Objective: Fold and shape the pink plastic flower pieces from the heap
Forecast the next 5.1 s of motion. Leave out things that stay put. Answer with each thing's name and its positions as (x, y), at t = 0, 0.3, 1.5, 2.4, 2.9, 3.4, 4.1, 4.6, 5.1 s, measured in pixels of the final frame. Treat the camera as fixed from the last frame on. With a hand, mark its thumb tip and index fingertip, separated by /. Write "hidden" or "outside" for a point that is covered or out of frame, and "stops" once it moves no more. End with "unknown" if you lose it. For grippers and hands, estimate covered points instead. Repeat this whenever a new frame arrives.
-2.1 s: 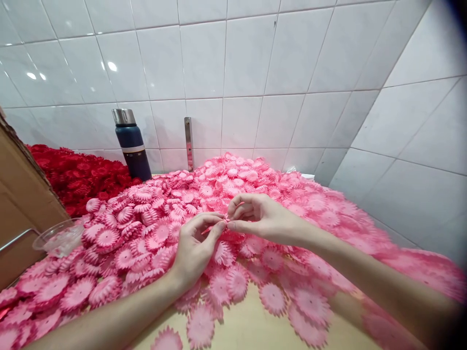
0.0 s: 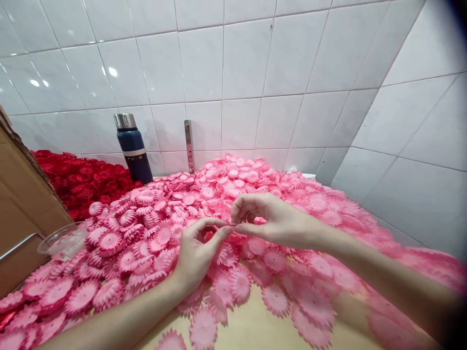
pink plastic flower piece: (232, 226) (229, 225) (208, 213) (230, 224) (233, 225) (232, 225) (232, 223) stops
left hand: (231, 228)/(230, 227) (229, 227)/(231, 226) (215, 219)/(209, 206) (229, 228)/(231, 227) (233, 229)/(234, 226) (232, 229)/(234, 225) (232, 228)/(234, 225) (230, 226)/(233, 225) (230, 228)/(232, 228)
right hand: (238, 227)/(235, 224) (235, 227)/(233, 222) (257, 198)/(262, 193) (235, 227)/(240, 222) (238, 227)/(239, 222) (238, 229)/(243, 223) (242, 226)/(242, 223) (240, 227)/(237, 223) (247, 219)/(242, 219)

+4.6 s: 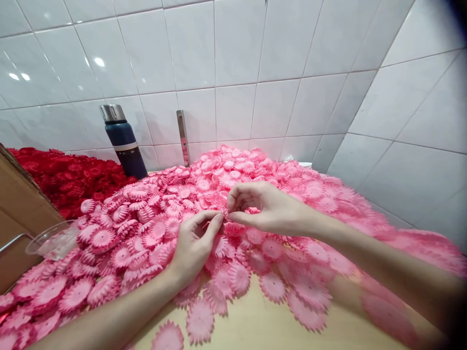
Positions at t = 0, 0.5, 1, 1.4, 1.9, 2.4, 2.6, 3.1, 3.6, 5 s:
right hand: (235, 218)/(232, 214) (242, 210)/(237, 211) (235, 216)/(231, 213) (236, 219)/(230, 215) stops

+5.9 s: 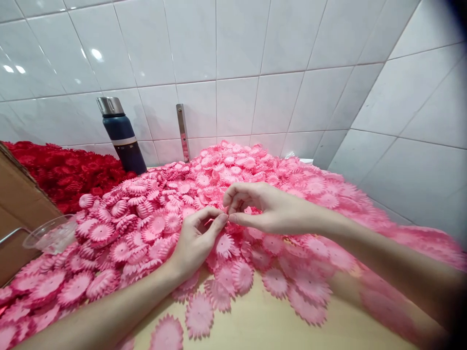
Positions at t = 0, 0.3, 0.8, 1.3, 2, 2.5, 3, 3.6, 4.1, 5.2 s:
pink plastic flower piece: hidden hidden hidden hidden (241, 193) (242, 189) (227, 213) stops
left hand: (229, 217)/(233, 220) (229, 217)/(235, 217) (232, 219)/(236, 225) (219, 210)/(222, 221) (221, 215)/(220, 227) (216, 208)/(209, 205) (227, 218)/(227, 219) (225, 214)/(226, 217) stops
right hand: (236, 219)/(228, 213) (232, 213)/(230, 206) (237, 218)/(231, 211) (255, 191)/(249, 188) (243, 185)/(253, 196) (244, 197)/(244, 195) (232, 221)/(236, 204) (232, 217)/(223, 217) (232, 215)/(227, 211) (234, 220)/(232, 213)

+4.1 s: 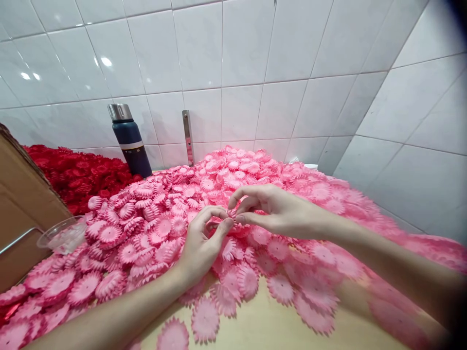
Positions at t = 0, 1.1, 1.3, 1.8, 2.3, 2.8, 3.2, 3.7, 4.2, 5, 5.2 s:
left hand: (231, 218)/(232, 221) (229, 216)/(233, 223) (232, 219)/(233, 224) (228, 217)/(230, 222) (219, 213)/(223, 221) (208, 212)/(206, 193) (207, 211)/(207, 196) (208, 211)/(211, 201) (208, 212)/(211, 202) (218, 213)/(221, 205) (225, 218)/(224, 207)
right hand: (237, 219)/(232, 215) (239, 224)/(237, 216) (240, 225)/(237, 217) (248, 213)/(246, 210) (271, 182)/(262, 187) (230, 246)/(228, 245) (245, 189)/(237, 177) (238, 178)/(231, 172) unknown

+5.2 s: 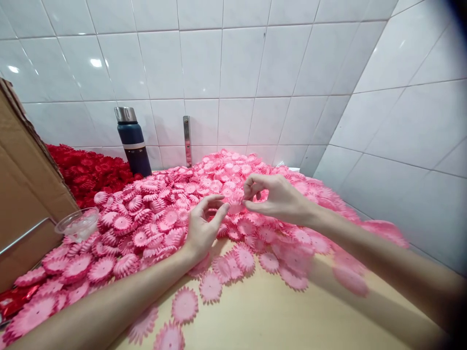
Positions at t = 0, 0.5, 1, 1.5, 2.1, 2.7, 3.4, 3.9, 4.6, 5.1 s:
pink plastic flower piece: hidden hidden (225, 199) (228, 198) (231, 202) (232, 203) (235, 205) (233, 203) stops
left hand: (227, 206)/(225, 198) (206, 198)/(210, 193) (226, 204)/(223, 196) (227, 205)/(227, 196) (233, 210)/(229, 199) (231, 207)/(229, 198) (231, 205)/(226, 198) (235, 209)/(236, 208) (227, 205)/(230, 210) (231, 210)/(233, 214)
right hand: (248, 199)/(250, 198) (227, 233)/(226, 232) (233, 199)/(222, 199) (233, 199)/(229, 197) (237, 206)/(235, 200) (238, 208)/(239, 200) (241, 205)/(245, 197) (242, 205)/(244, 198) (247, 196)/(241, 199) (239, 203)/(232, 197)

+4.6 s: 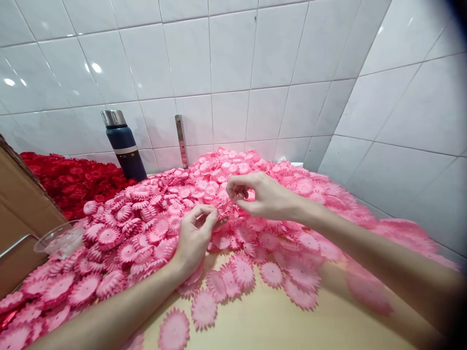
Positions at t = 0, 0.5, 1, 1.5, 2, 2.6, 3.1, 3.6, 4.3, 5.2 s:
pink plastic flower piece: (226, 209) (224, 210) (225, 210) (224, 208) (221, 207) (215, 220) hidden hidden hidden hidden
pink plastic flower piece: hidden hidden hidden hidden hidden hidden (227, 207) (228, 213) (226, 217) (222, 208)
left hand: (220, 211)/(223, 217) (225, 217)/(227, 222) (224, 215)/(225, 223) (227, 214)/(221, 231) (225, 213)/(221, 231) (212, 212)/(214, 232) (217, 215)/(222, 212) (226, 216)/(224, 221) (225, 216)/(224, 228) (222, 214)/(207, 215)
right hand: (242, 200)/(235, 205) (234, 208)/(225, 202) (234, 207)/(224, 202) (231, 209)/(226, 199) (229, 211)/(222, 202) (259, 161)/(256, 154) (233, 213)/(232, 201) (232, 220)/(227, 209) (231, 219)/(230, 224) (229, 218)/(233, 206)

